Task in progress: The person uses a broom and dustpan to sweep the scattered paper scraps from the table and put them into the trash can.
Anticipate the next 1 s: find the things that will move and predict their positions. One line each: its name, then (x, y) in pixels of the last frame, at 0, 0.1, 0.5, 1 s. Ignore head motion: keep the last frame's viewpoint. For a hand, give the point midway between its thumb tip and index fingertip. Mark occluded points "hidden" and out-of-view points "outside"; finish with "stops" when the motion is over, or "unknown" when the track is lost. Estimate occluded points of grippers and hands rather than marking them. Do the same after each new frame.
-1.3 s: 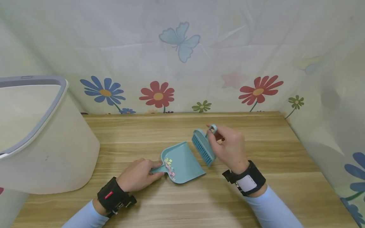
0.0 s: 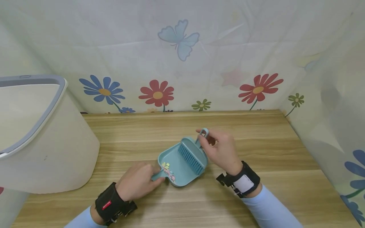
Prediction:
small light blue hand broom: (194, 153) (195, 151) (200, 147) (194, 146)

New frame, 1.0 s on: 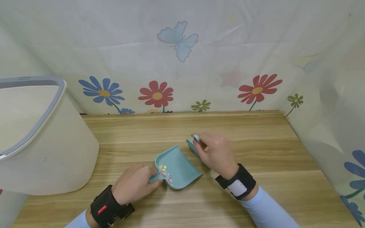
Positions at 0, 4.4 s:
small light blue hand broom: (194, 146) (256, 167)
right hand: (196, 138) (276, 148)

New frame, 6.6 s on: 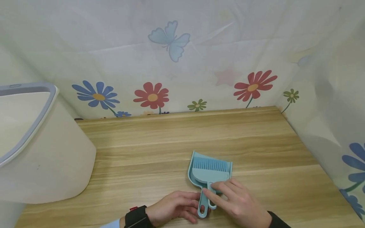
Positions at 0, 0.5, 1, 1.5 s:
light blue dustpan: (209, 174) (209, 174) (219, 169) (270, 160)
small light blue hand broom: (210, 174) (209, 175) (219, 171) (271, 160)
left hand: (203, 196) (201, 196) (191, 180) (191, 181)
right hand: (208, 194) (201, 208) (224, 193) (269, 179)

